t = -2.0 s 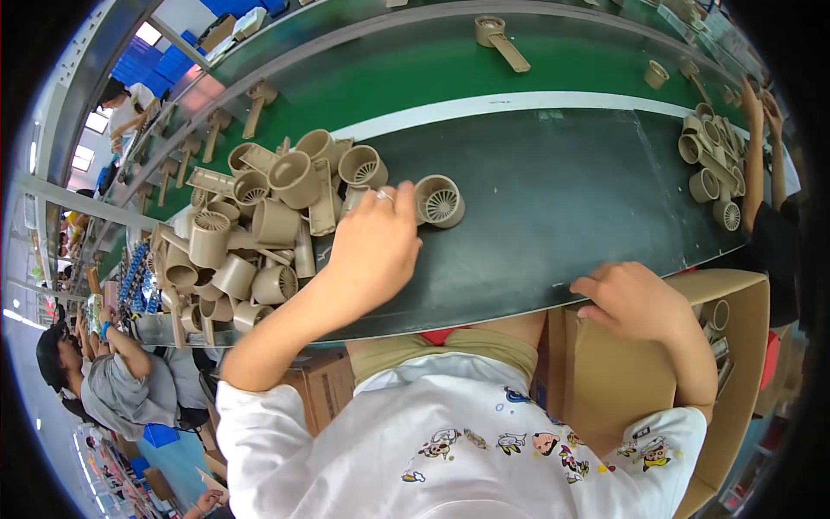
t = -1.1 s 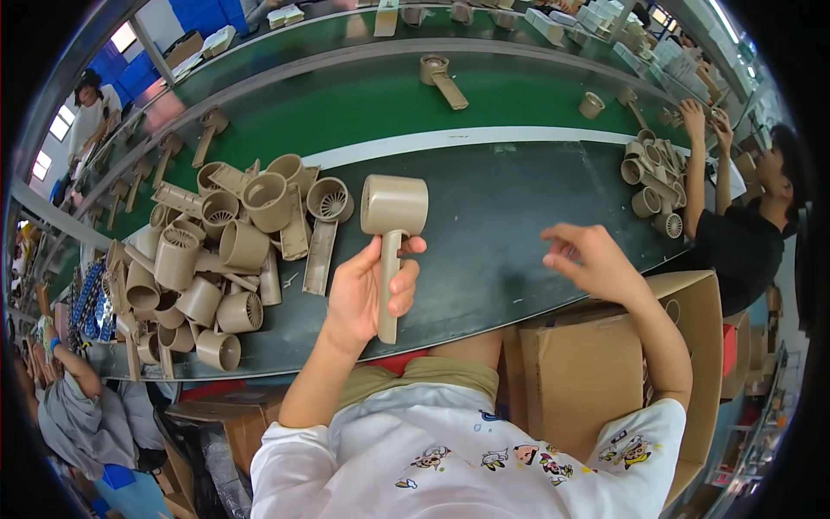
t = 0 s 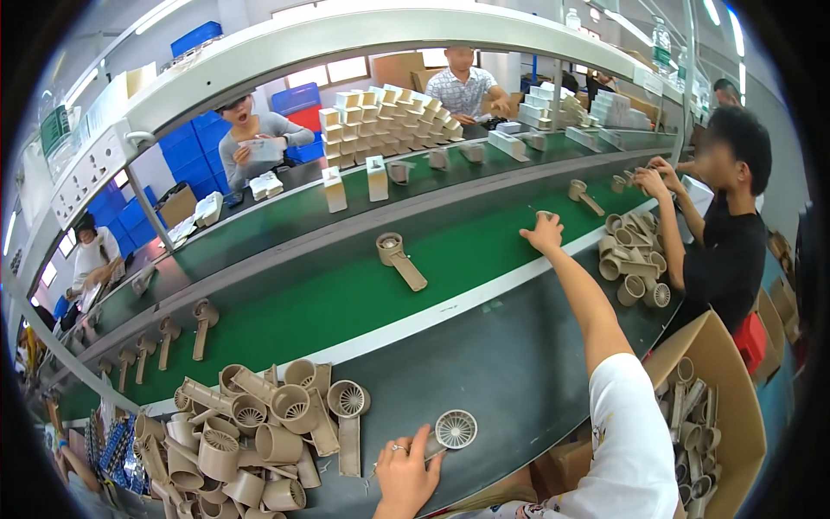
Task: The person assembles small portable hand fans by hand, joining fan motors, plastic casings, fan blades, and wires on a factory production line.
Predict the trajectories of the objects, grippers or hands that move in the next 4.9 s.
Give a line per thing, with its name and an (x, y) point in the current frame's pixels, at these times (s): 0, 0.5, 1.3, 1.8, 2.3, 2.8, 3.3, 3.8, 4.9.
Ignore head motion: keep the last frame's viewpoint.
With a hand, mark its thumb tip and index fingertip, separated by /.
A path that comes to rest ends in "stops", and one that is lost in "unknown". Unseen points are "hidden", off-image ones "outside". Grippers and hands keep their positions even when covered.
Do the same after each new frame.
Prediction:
beige fan casing with handle: (449, 433) (450, 433) (440, 436) (440, 436) (440, 436) (445, 433) (461, 440) (467, 448) (459, 451)
round fan motor unit with wires: (543, 219) (511, 247) (446, 488) (476, 466) (478, 456) (456, 447) (448, 452) (449, 459) (440, 459)
left hand: (440, 455)/(426, 428) (449, 458)/(426, 428) (445, 475)/(459, 485) (437, 477)/(455, 491) (443, 478)/(463, 491) (449, 454)/(431, 443) (437, 463)/(438, 440) (462, 461)/(458, 449) (449, 453)/(448, 454)
right hand: (521, 230)/(539, 210) (507, 254)/(510, 228) (494, 473)/(472, 439) (491, 484)/(484, 462) (500, 474)/(494, 459) (500, 433)/(492, 424) (498, 432)/(493, 427) (498, 454)/(489, 448) (482, 461)/(479, 443)

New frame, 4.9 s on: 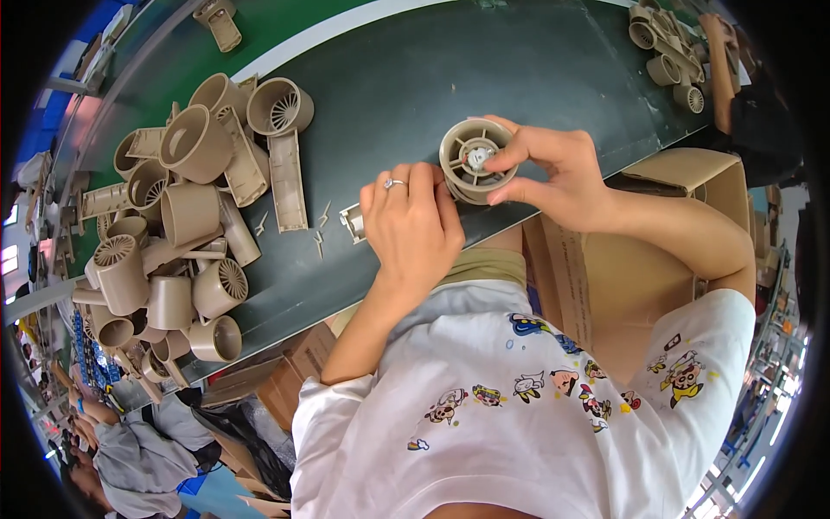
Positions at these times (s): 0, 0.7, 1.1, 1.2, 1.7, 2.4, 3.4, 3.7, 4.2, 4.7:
beige fan casing with handle: (454, 182) (446, 181) (440, 187) (439, 188) (435, 220) (452, 198) (449, 207) (237, 138) (60, 173) (68, 163)
round fan motor unit with wires: (477, 157) (473, 160) (464, 168) (459, 171) (452, 204) (461, 194) (471, 197) (301, 101) (59, 164) (69, 149)
left hand: (437, 185)/(436, 186) (427, 191)/(418, 191) (401, 208)/(392, 207) (402, 213)/(391, 211) (375, 247)/(365, 244) (421, 216)/(410, 223) (419, 229)/(407, 234) (214, 187)/(208, 213) (86, 184)/(90, 198) (96, 180)/(91, 185)
right hand: (493, 200)/(490, 169) (499, 203)/(486, 180) (501, 196)/(482, 188) (498, 201)/(479, 191) (503, 235)/(485, 214) (488, 224)/(502, 201) (499, 238)/(506, 209) (523, 218)/(512, 159) (533, 132)/(525, 104) (516, 112)/(508, 84)

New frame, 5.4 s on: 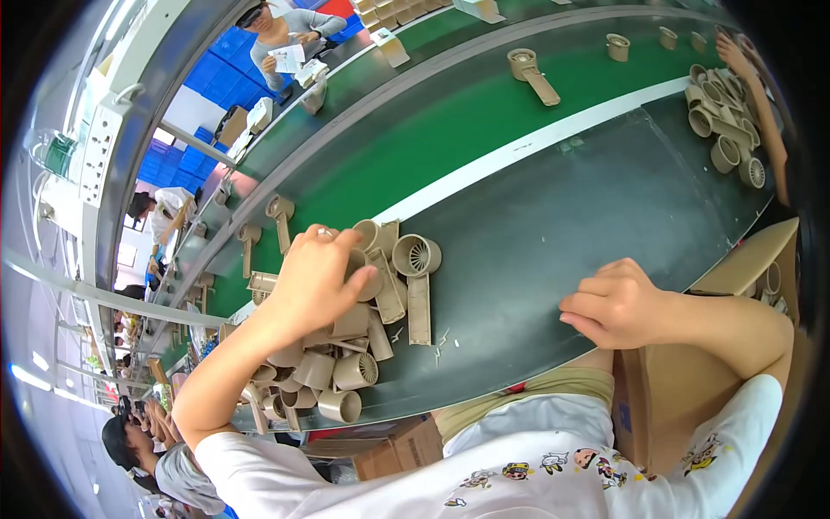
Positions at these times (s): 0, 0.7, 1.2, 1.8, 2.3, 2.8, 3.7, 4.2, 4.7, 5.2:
beige fan casing with handle: (355, 275) (258, 216) (420, 325) (516, 282) (526, 292) (524, 294) (516, 298) stops
round fan motor unit with wires: (617, 48) (617, 48) (617, 48) (617, 48) (617, 48) (617, 48) (530, 93) (555, 332) (559, 331) (566, 316)
left hand: (365, 274)/(357, 238) (213, 204)/(269, 166) (407, 296)/(444, 273) (517, 304)/(491, 249) (518, 331)/(491, 250) (502, 350)/(495, 286) (519, 345)/(495, 277) (558, 343)/(553, 322) (519, 334)/(523, 353) (515, 344)/(515, 366)
right hand: (569, 316)/(582, 314) (560, 339)/(572, 332) (575, 319)/(578, 317) (596, 202)/(586, 180) (583, 80)/(604, 36) (573, 79)/(612, 48) (550, 105)/(552, 80) (565, 338)/(558, 270) (560, 349)/(553, 283) (559, 365)/(555, 324)

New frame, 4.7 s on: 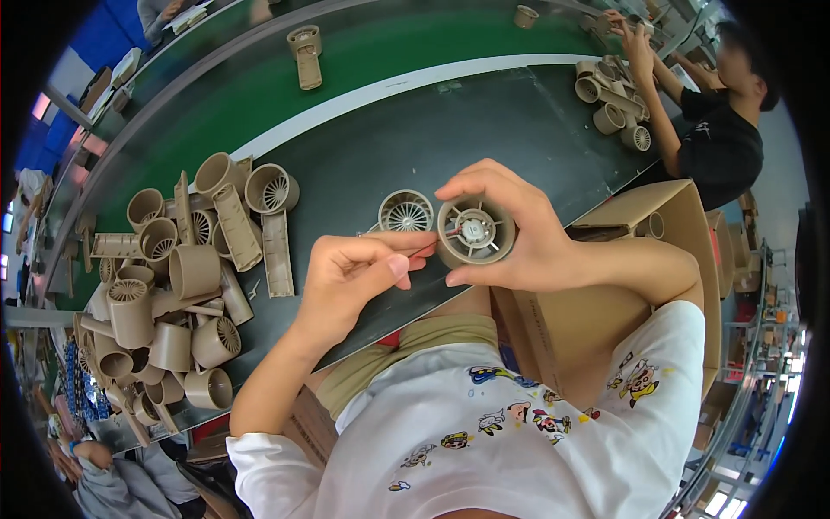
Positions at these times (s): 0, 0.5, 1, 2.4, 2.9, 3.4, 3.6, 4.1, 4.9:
beige fan casing with handle: (402, 218) (402, 218) (402, 218) (395, 233) (397, 237) (397, 248) stops
round fan motor unit with wires: (475, 231) (474, 244) (485, 258) (457, 225) (447, 225) (449, 224) (449, 214) (447, 195) (451, 192)
left hand: (406, 260)/(412, 282) (402, 273)/(403, 301) (402, 288)/(406, 314) (403, 254)/(398, 240) (397, 258)/(389, 255) (395, 258)/(387, 253) (395, 255)/(388, 250) (394, 245)/(386, 245) (399, 245)/(387, 239)
right hand: (454, 275)/(443, 197) (457, 293)/(448, 244) (459, 303)/(447, 256) (450, 238)/(425, 229) (452, 251)/(431, 237) (438, 266)/(436, 231) (437, 264)/(435, 229) (436, 247)/(431, 223) (443, 247)/(438, 226)

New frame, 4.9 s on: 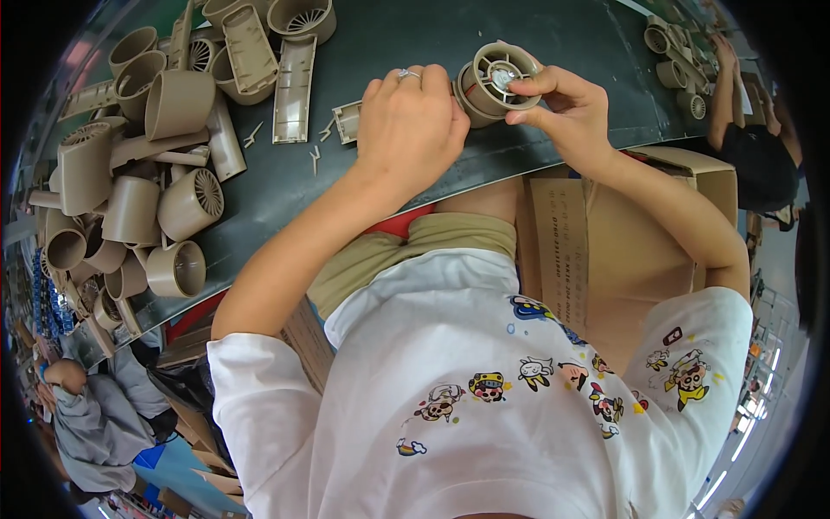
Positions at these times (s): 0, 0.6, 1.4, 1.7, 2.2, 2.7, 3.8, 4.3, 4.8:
beige fan casing with handle: (464, 101) (461, 101) (459, 98) (455, 100) (449, 103) (448, 100) outside hidden hidden
round fan motor unit with wires: (502, 79) (496, 78) (492, 85) (484, 86) (479, 94) (485, 87) outside hidden hidden
left hand: (450, 106)/(436, 96) (447, 108)/(432, 98) (426, 118)/(414, 112) (441, 114)/(425, 112) (427, 111)/(410, 118) (411, 133)/(395, 134) outside (281, 64)/(259, 18) (248, 54)/(228, 18)
right hand: (507, 118)/(506, 92) (510, 116)/(506, 91) (508, 120)/(499, 106) (507, 118)/(502, 104) (504, 125)/(500, 109) (501, 136)/(493, 119) outside outside outside

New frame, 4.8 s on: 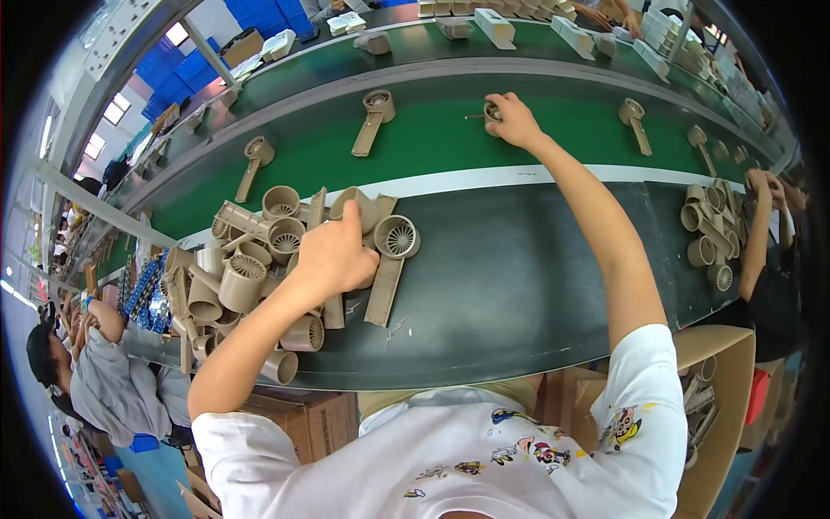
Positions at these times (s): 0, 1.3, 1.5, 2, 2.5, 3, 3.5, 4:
beige fan casing with handle: (350, 213) (483, 330) (490, 326) (498, 320) (498, 320) (498, 320) (495, 329) (503, 332)
round fan motor unit with wires: (495, 117) (556, 331) (542, 333) (535, 343) (522, 337) (516, 336) (524, 334) (503, 345)
left hand: (360, 251)/(349, 213) (441, 345)/(467, 315) (461, 353)/(472, 311) (493, 348)/(492, 351) (469, 350)/(478, 369) (470, 358)/(471, 382) (479, 348)/(465, 335) (473, 348)/(479, 330)
right hand: (490, 127)/(487, 98) (547, 350)/(543, 292) (528, 354)/(528, 295) (516, 362)/(527, 315) (514, 376)/(521, 341) (518, 368)/(526, 338) (541, 338)/(539, 331) (528, 351)/(532, 345)

